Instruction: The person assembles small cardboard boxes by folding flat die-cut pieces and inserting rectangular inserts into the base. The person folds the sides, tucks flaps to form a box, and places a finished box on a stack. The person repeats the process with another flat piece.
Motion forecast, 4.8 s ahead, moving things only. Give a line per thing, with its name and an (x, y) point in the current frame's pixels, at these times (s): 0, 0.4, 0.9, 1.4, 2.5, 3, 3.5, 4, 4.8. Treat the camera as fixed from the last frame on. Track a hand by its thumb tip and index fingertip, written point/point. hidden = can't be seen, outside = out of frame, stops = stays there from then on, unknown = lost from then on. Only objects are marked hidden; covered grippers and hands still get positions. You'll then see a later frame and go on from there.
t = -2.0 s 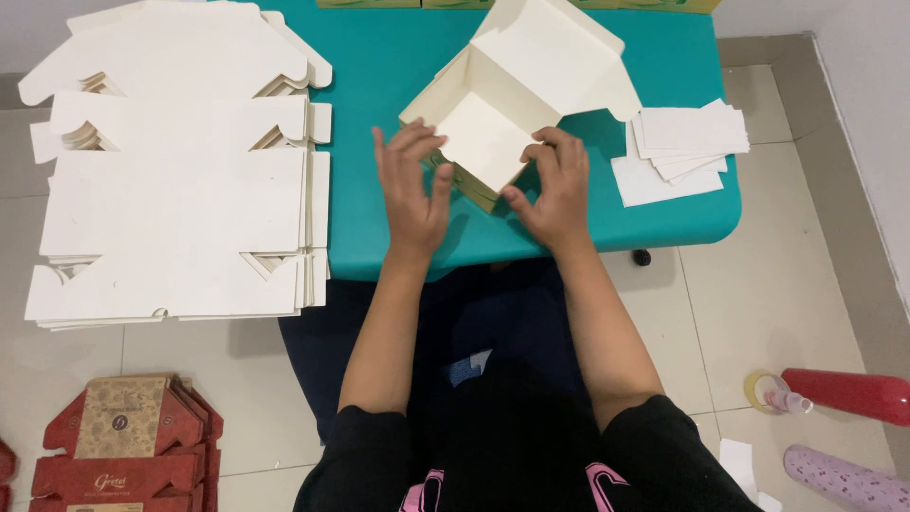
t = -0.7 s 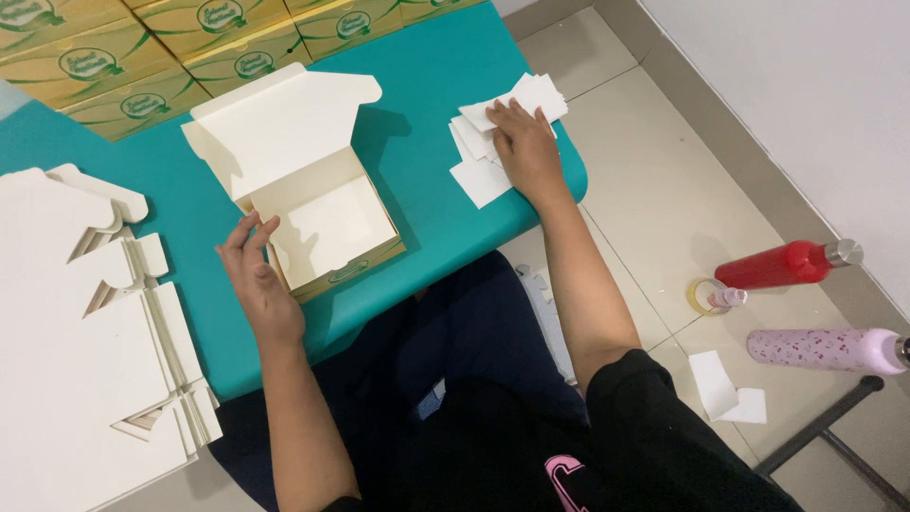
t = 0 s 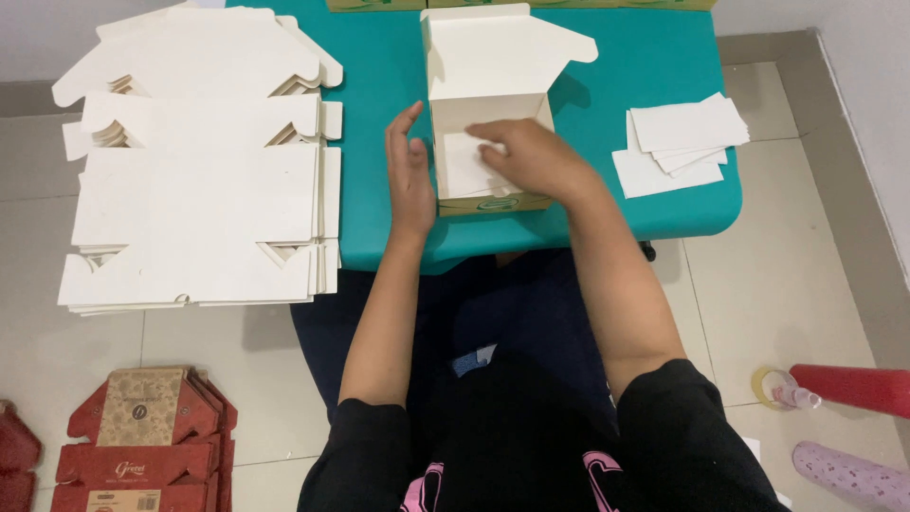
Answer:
yellow-green snack box: (491, 142) (493, 141) (497, 153) (498, 158) (498, 166) (495, 161) (501, 180) (499, 180) (470, 95)
left hand: (412, 144)/(421, 105) (415, 87)/(414, 75) (431, 75)/(438, 64) (447, 132)/(434, 85) (436, 162)/(428, 99) (444, 198)/(443, 128) (466, 241)/(447, 154) (463, 232)/(432, 154) (496, 195)/(396, 143)
right hand: (483, 149)/(469, 133) (614, 52)/(568, 62) (567, 49)/(557, 73) (565, 130)/(567, 86) (559, 165)/(552, 108) (534, 185)/(533, 124) (561, 209)/(545, 143) (550, 203)/(550, 135) (539, 172)/(557, 121)

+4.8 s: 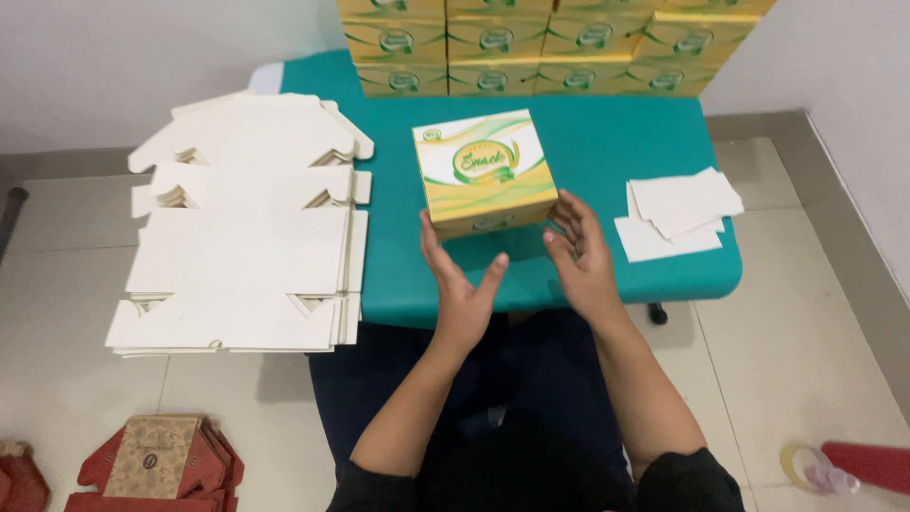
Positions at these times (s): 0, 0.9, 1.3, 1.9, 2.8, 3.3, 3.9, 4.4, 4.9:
yellow-green snack box: (485, 171) outside hidden hidden hidden hidden hidden hidden hidden
flat die-cut box blank: (245, 220) (245, 220) (245, 220) (239, 233) (243, 234) (212, 192) (487, 204) (522, 204) (515, 202)
left hand: (507, 256)/(420, 209) outside (221, 253)/(187, 222) (161, 357)/(126, 319) (138, 324)/(134, 308) (69, 278)/(71, 294) (440, 319)/(444, 314) (470, 266)/(472, 239) (514, 337)/(513, 283)
right hand: (547, 236)/(562, 192) outside (381, 260)/(361, 230) (318, 350)/(309, 317) (296, 348)/(295, 318) (228, 231)/(179, 215) (581, 289)/(565, 287) (535, 301)/(526, 270) (520, 295)/(508, 269)

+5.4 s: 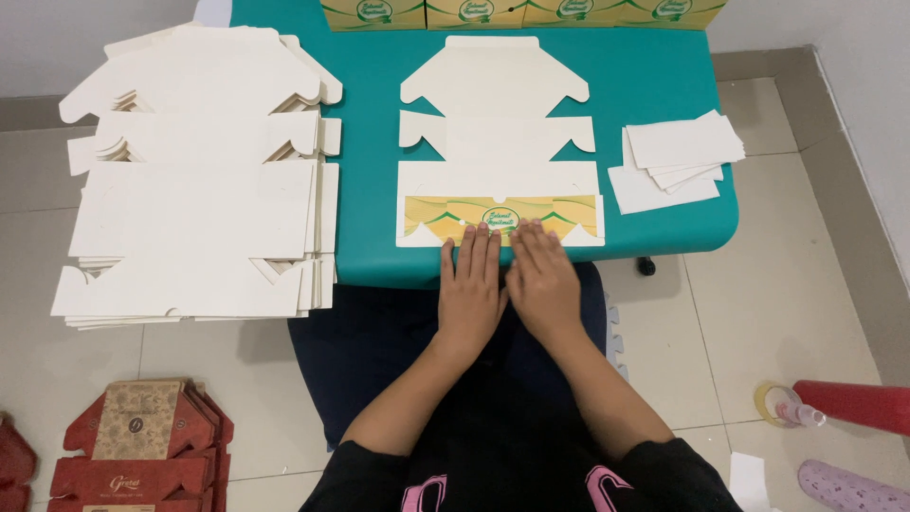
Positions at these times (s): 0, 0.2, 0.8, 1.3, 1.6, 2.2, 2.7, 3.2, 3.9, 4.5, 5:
flat die-cut box blank: (498, 148) (499, 149) (497, 148) (496, 149) (489, 160) (493, 190) (503, 175) stops
left hand: (511, 286)/(498, 235) (499, 284)/(488, 227) (454, 278)/(425, 221) (461, 289)/(430, 242) (450, 302)/(428, 254) (497, 331)/(508, 321) (500, 281)/(490, 228) (503, 284)/(488, 227) (492, 285)/(473, 229) (468, 274)/(450, 234) (474, 281)/(448, 234)
right hand: (516, 259)/(509, 232) (501, 254)/(492, 228) (444, 259)/(451, 218) (509, 254)/(530, 213) (522, 260)/(525, 224) (555, 254)/(542, 239) (527, 156)/(524, 148) (551, 241)/(549, 239) (528, 237)/(523, 232) (455, 247)/(453, 239) (559, 229)/(564, 233)

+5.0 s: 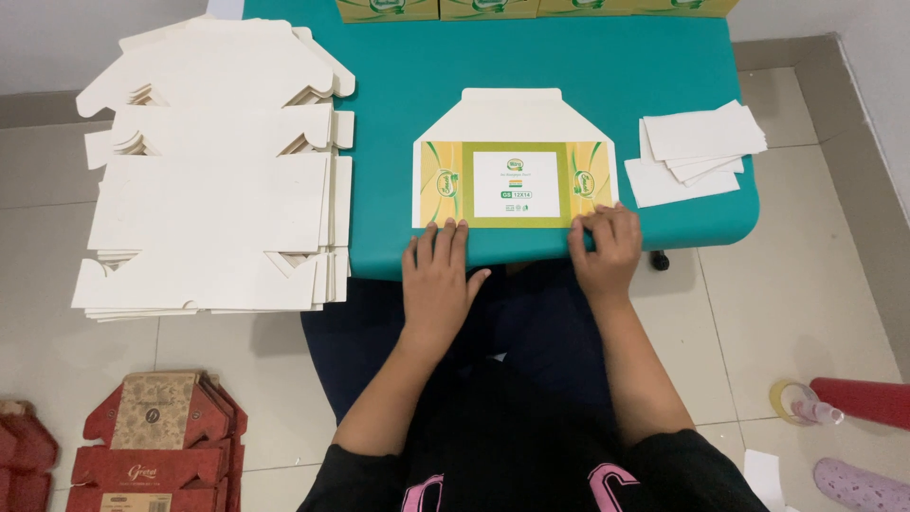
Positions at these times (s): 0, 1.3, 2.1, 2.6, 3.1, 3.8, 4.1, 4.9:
flat die-cut box blank: (515, 165) (522, 131) (501, 133) (503, 133) (504, 130) (742, 75) (617, 108) (545, 166)
left hand: (489, 273)/(463, 225) (464, 181)/(411, 136) (502, 277)/(487, 212) (508, 273)/(490, 213) (511, 268)/(491, 212) (515, 263)/(500, 218) (469, 245)/(439, 203) (416, 209)/(403, 215)
right hand: (576, 221)/(581, 224) (514, 230)/(519, 198) (551, 204)/(545, 205) (496, 217)/(492, 205) (613, 134)/(629, 103) (841, 94)/(848, 57) (601, 178)/(564, 168) (442, 265)/(435, 218)

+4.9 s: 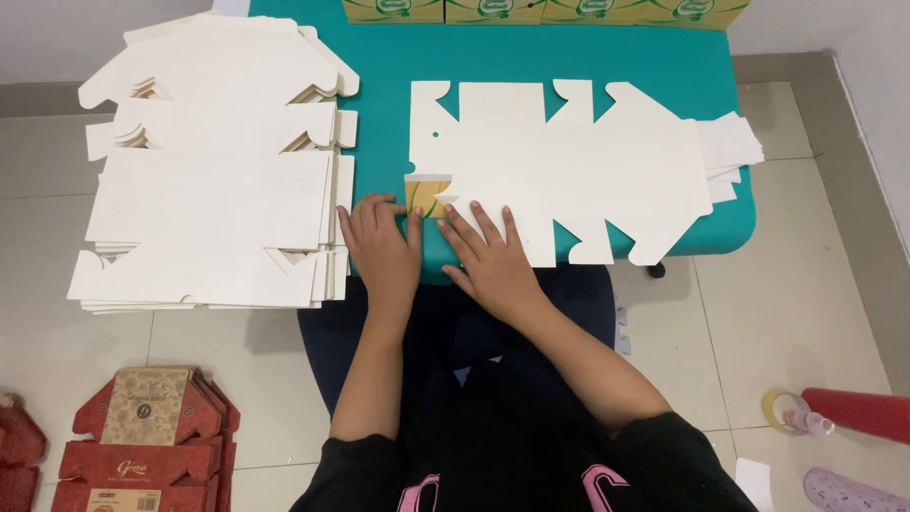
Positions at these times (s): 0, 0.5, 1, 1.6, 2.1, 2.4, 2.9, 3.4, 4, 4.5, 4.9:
left hand: (418, 210)/(405, 215) (435, 240)/(434, 214) (437, 241)/(440, 213) (435, 242)/(450, 212) (440, 254)/(455, 216) (448, 247)/(452, 210) (459, 248)/(468, 217) (458, 252)/(466, 222) (461, 251)/(462, 223) (465, 256)/(462, 219) (539, 273)/(558, 209)
right hand: (443, 266)/(437, 219) (439, 268)/(440, 211) (454, 262)/(454, 219) (450, 263)/(458, 222) (516, 229)/(529, 187) (523, 211)/(571, 163) (476, 233)/(474, 218) (538, 228)/(533, 222) (521, 234)/(524, 217) (527, 255)/(538, 216) (555, 269)/(548, 224)

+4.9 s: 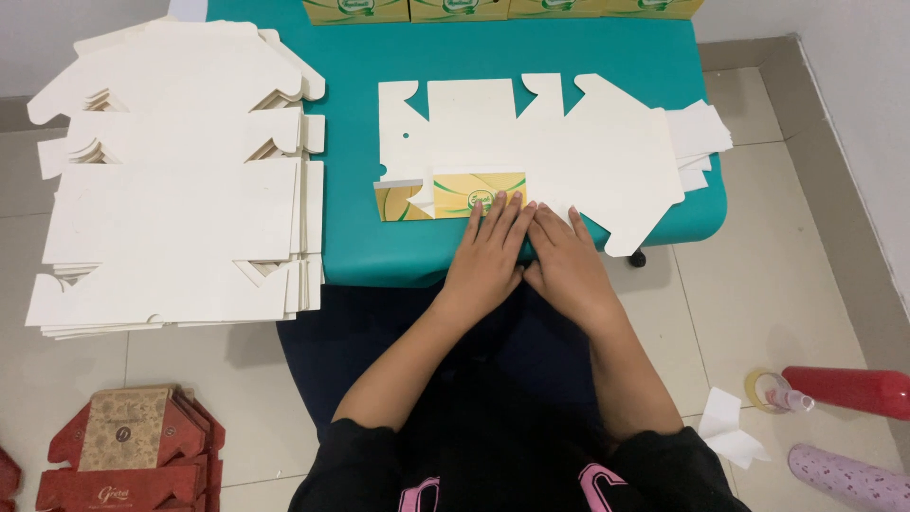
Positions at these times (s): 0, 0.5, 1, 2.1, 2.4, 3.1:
flat die-cut box blank: (523, 159) (526, 159) (524, 158) (524, 157) (495, 169) (488, 168)
left hand: (518, 269)/(533, 204) (535, 272)/(536, 202) (539, 269)/(546, 208) (548, 268)/(559, 205) (527, 280)/(528, 222) (541, 269)/(540, 217)
right hand: (533, 264)/(523, 219) (574, 198)/(618, 155) (549, 229)/(549, 211) (618, 251)/(605, 223) (613, 223)/(643, 206) (547, 235)/(549, 219)

